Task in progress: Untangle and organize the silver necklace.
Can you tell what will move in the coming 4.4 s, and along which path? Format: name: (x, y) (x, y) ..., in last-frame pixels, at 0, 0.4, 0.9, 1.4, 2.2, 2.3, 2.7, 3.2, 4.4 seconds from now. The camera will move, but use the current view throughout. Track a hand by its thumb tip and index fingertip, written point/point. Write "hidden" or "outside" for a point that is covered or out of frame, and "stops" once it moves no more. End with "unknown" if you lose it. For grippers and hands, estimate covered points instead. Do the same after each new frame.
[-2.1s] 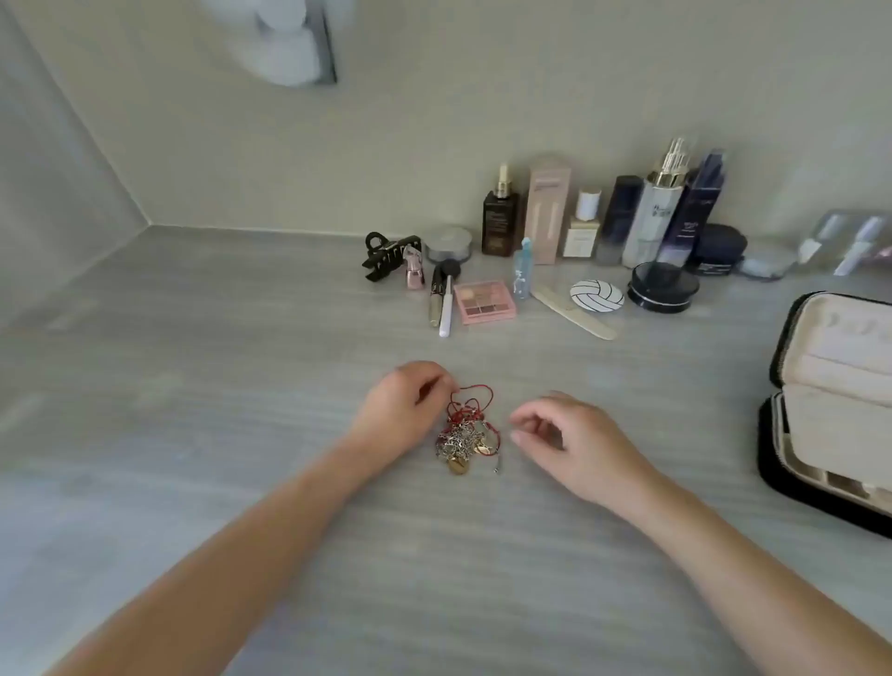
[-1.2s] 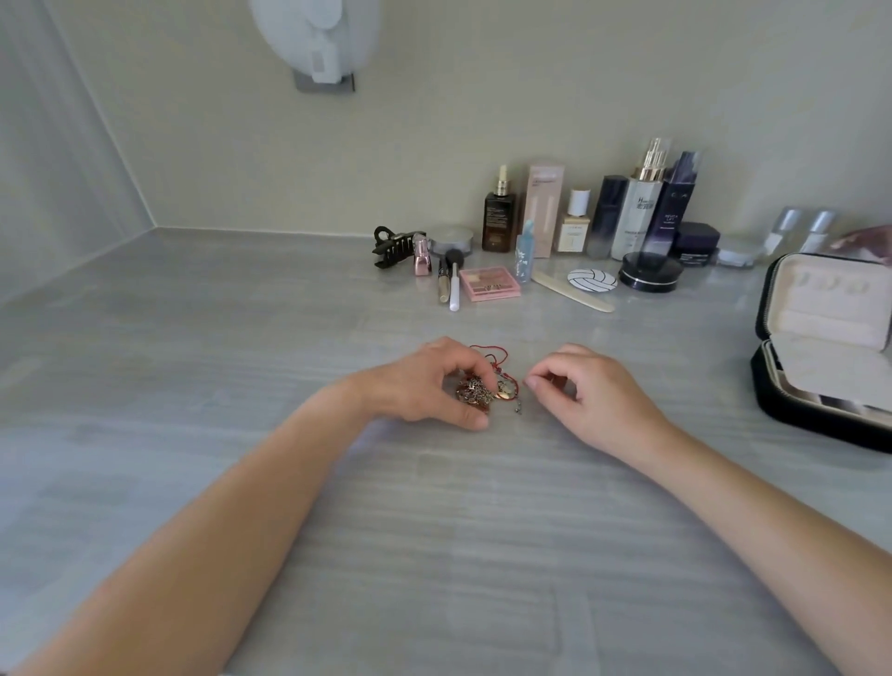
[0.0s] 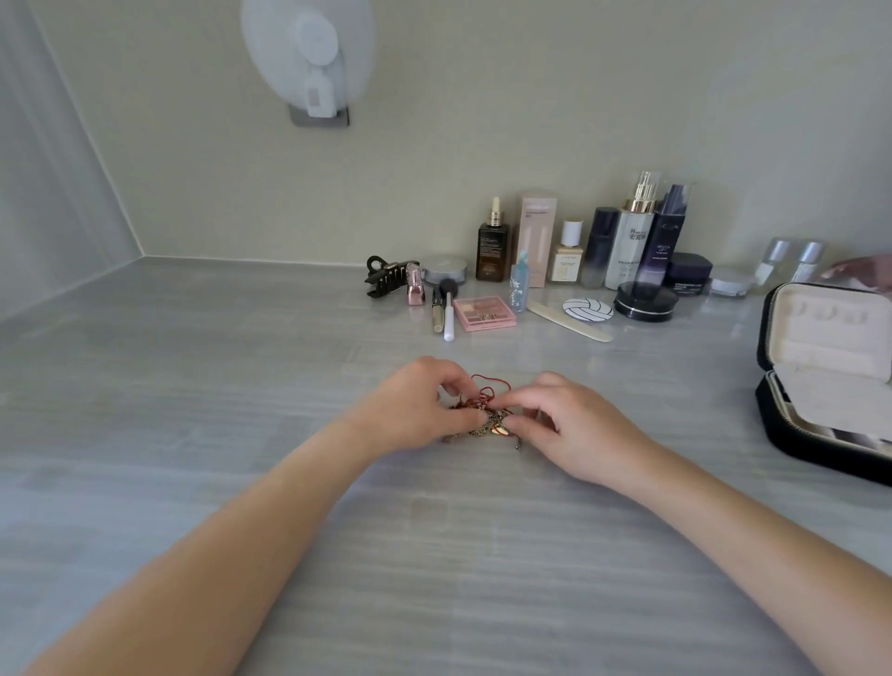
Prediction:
silver necklace with round pendant: (484, 422) (478, 413) (485, 416) (505, 393) (533, 319) (510, 311) (535, 256) (553, 274) (531, 382)
silver necklace with pink charm: (472, 425) (471, 416) (469, 411) (486, 402) (469, 424) (473, 427) (462, 430) stops
red cord necklace: (486, 392) (494, 399) (509, 401) (517, 406) (517, 417) (508, 441) stops
left hand: (485, 409)/(480, 396) (472, 379)/(471, 386) (467, 376)/(469, 382) (485, 408)/(510, 402) (516, 367)/(517, 359) (528, 382)/(535, 368) (504, 360)/(504, 368) (445, 322)/(455, 334) (458, 404)/(459, 398)
right hand: (499, 418)/(482, 403) (500, 419)/(496, 405) (537, 391)/(533, 380) (528, 367)/(524, 388) (568, 246)/(563, 263) (548, 224)/(542, 242) (599, 135)/(593, 140) (663, 207)/(658, 210) (528, 398)/(531, 395)

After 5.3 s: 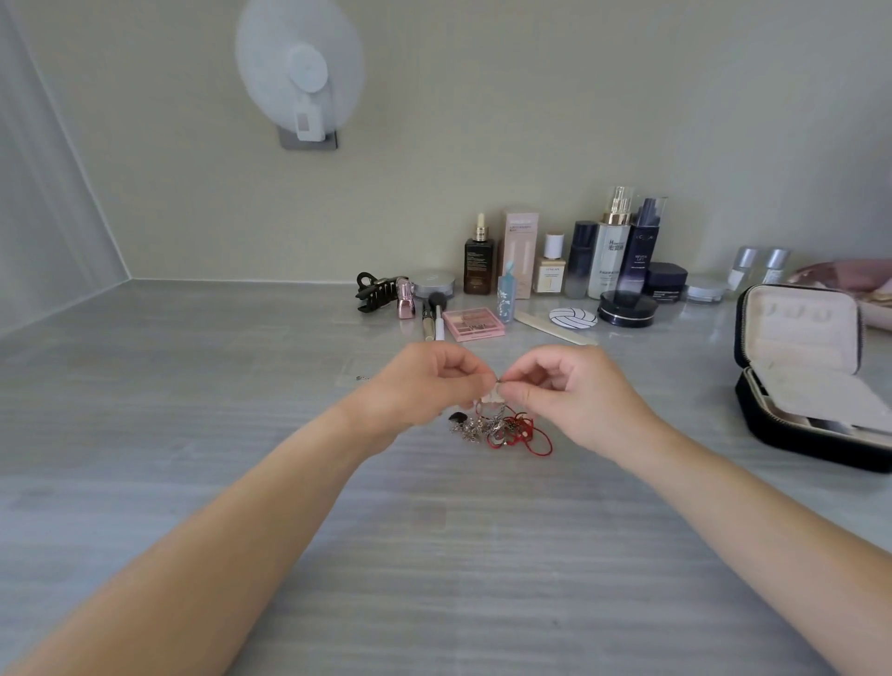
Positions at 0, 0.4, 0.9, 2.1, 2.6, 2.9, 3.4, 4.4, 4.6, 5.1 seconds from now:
silver necklace with pink charm: (488, 411) (484, 407) (509, 389) (518, 375) (546, 315) (557, 345) (547, 445) (575, 413) (573, 414) (589, 437)
red cord necklace: (524, 433) (524, 433) (524, 433) (536, 431) (494, 423) (481, 430) (481, 447) (505, 431) (518, 442) (507, 448)
left hand: (496, 378)/(497, 384) (478, 355)/(488, 366) (508, 362)/(522, 367) (502, 361)/(501, 377) (483, 327)/(470, 358) (490, 381)/(492, 382) (500, 411)/(508, 407) (474, 374)/(481, 375) (530, 420)/(528, 402) (541, 396)/(541, 400)
right hand: (491, 393)/(498, 390) (520, 367)/(524, 368) (511, 363)/(513, 353) (553, 322)/(556, 326) (640, 270)/(642, 277) (665, 266)/(671, 272) (573, 431)/(575, 428) (556, 359)/(560, 373) (554, 341)/(556, 351) (545, 374)/(545, 383)

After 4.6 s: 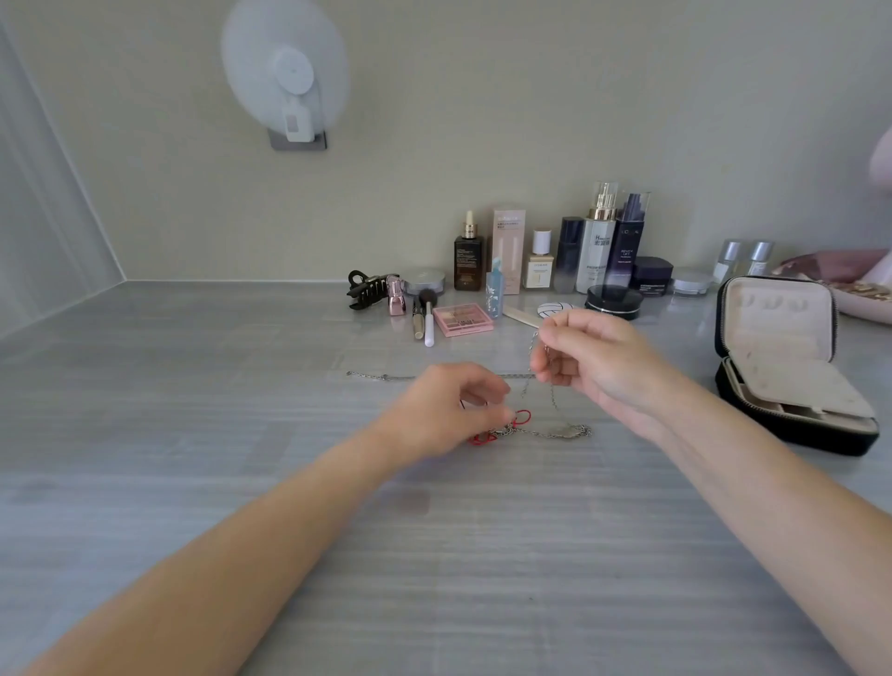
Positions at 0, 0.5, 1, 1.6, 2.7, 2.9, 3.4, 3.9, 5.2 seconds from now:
silver necklace with pink charm: (549, 401) (564, 424) (533, 446) (546, 425) (551, 427) (558, 404) (583, 401) (581, 415) (532, 447)
red cord necklace: (495, 429) (481, 433) (485, 416) (461, 398) (448, 407) (447, 416) (449, 404) (451, 416) hidden
left hand: (512, 410)/(511, 393) (522, 386)/(522, 390) (489, 412)/(503, 400) (471, 368)/(481, 352) (462, 377)/(465, 369) (446, 384)/(449, 379) (438, 387)/(437, 379) (427, 398)/(439, 401) (509, 414)/(518, 421)
right hand: (534, 333)/(535, 342) (525, 365)/(525, 373) (505, 429)/(516, 424) (508, 385)/(501, 380) (518, 366)/(512, 380) (544, 327)/(539, 345) (601, 312)/(610, 318) (600, 290)/(597, 303) (543, 429)/(552, 425)

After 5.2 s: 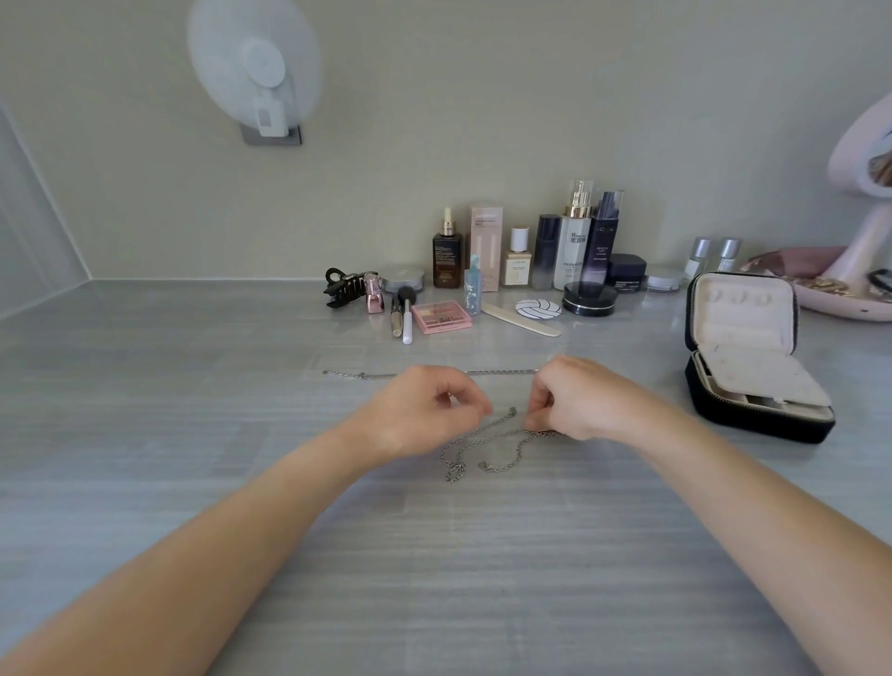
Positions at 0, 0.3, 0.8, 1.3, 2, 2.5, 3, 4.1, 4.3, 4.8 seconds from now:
silver necklace with pink charm: (509, 442) (511, 437) (503, 419) (496, 405) (488, 408) (490, 403) (487, 394) (450, 293) (437, 295) (437, 368)
left hand: (485, 410)/(493, 417) (498, 426)/(494, 408) (516, 367)/(515, 377) (490, 355)/(505, 373) (499, 362)/(515, 365) (491, 379)/(501, 375) (490, 385)/(493, 379) (356, 290)/(345, 318) (336, 286)/(330, 312) (347, 356)/(335, 373)
right hand: (520, 424)/(528, 420) (507, 397)/(517, 403) (490, 341)/(477, 330) (503, 351)/(503, 350) (506, 337)/(496, 339) (514, 317)/(504, 326) (525, 307)/(511, 318) (583, 273)/(577, 273) (582, 276)/(576, 276) (546, 344)/(544, 345)

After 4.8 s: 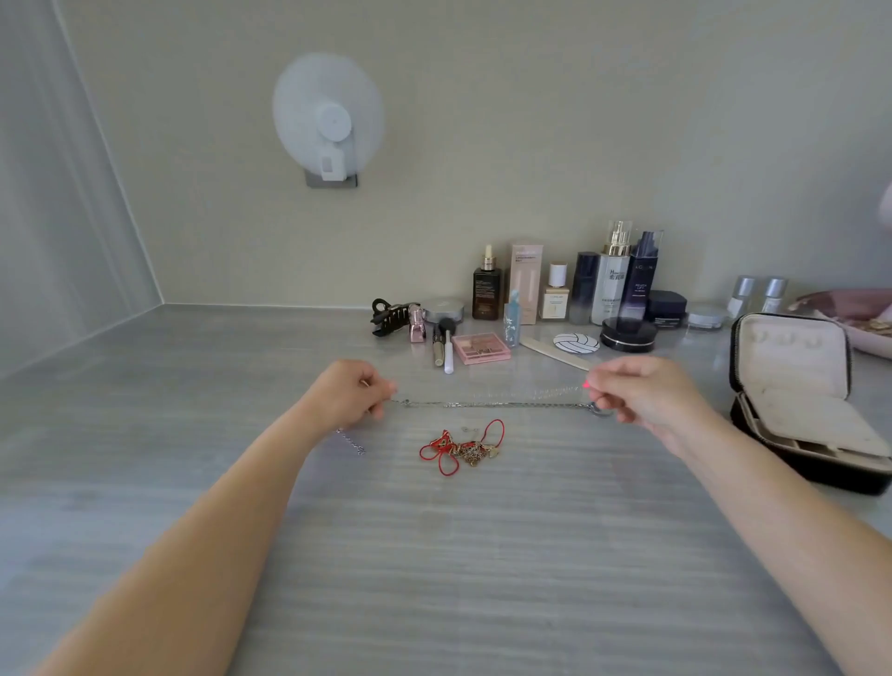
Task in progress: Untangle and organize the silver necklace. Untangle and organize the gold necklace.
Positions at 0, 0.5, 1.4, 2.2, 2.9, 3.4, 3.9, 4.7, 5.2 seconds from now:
silver necklace with pink charm: (481, 399) (480, 409) (494, 422) (477, 427) (508, 430) stops
red cord necklace: (453, 449) (453, 449) (453, 449) (453, 449) (471, 452) (469, 449) (496, 438) (456, 444) (462, 438)
gold necklace with gold pendant: (486, 452) (486, 452) (486, 452) (486, 452) (487, 456) (500, 445) (527, 429) (522, 462) (541, 431)
rose-gold necklace with black pendant: (471, 454) (471, 454) (471, 454) (471, 454) (475, 460) (469, 467) (470, 483) stops
left hand: (393, 383)/(382, 399) (391, 394)/(373, 400) (392, 426)/(383, 423) (340, 431)/(332, 429) (461, 452)/(471, 448) (461, 432)/(485, 434) (487, 444)/(494, 442) (479, 420)/(480, 448) (474, 384)/(474, 411)
right hand: (586, 380)/(585, 380) (601, 403)/(599, 410) (614, 403)/(614, 412) (604, 401)/(614, 414) (488, 452)/(491, 440) (516, 455)/(506, 455) (531, 432)/(525, 417) (525, 462)/(520, 460) (554, 422)/(548, 437)

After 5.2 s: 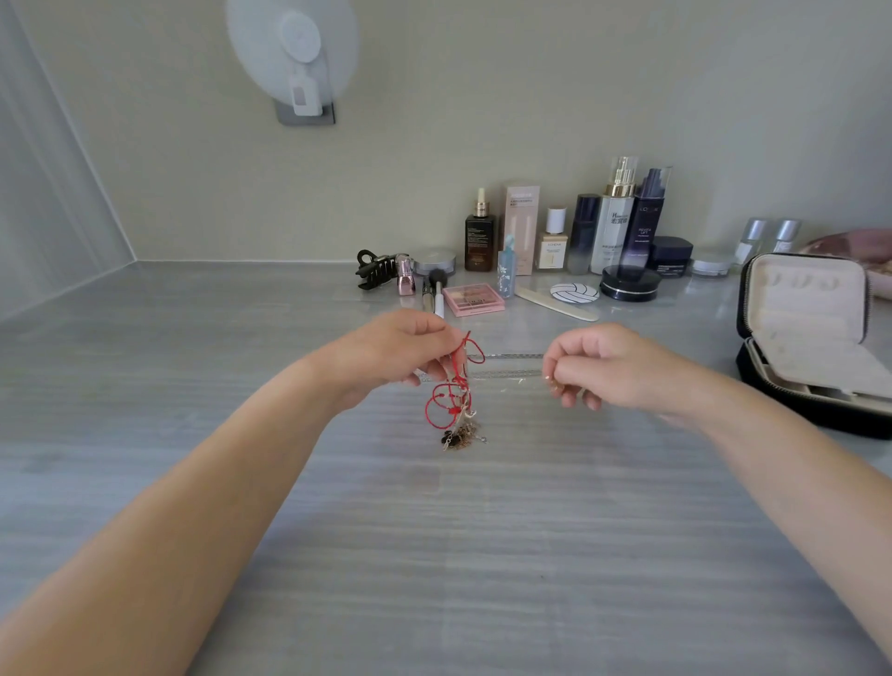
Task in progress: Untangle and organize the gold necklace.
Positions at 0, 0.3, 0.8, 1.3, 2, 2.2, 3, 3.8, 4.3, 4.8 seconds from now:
red cord necklace: (452, 389) (463, 362) (456, 367) (460, 365) (458, 373) (456, 382) (463, 380) (466, 399) (460, 427) (441, 402)
gold necklace with gold pendant: (537, 381) (547, 337) (576, 338) (512, 412) (527, 423) (533, 426) (501, 420) (532, 426) (536, 417) (582, 390)
left hand: (464, 332)/(464, 361) (458, 307)/(463, 336) (464, 312)/(465, 340) (466, 297)/(483, 319) (474, 316)/(478, 333) (482, 333)/(479, 349) (489, 335)/(492, 346) (478, 373)/(468, 368) (478, 412)/(490, 408) (469, 380)/(475, 394)
right hand: (550, 371)/(544, 386) (568, 329)/(571, 334) (576, 329)/(577, 329) (509, 432)/(532, 429) (488, 383)/(483, 391) (504, 370)/(495, 375) (474, 402)/(477, 399) (508, 387)/(505, 396) (525, 353)/(521, 359) (572, 320)/(584, 321)

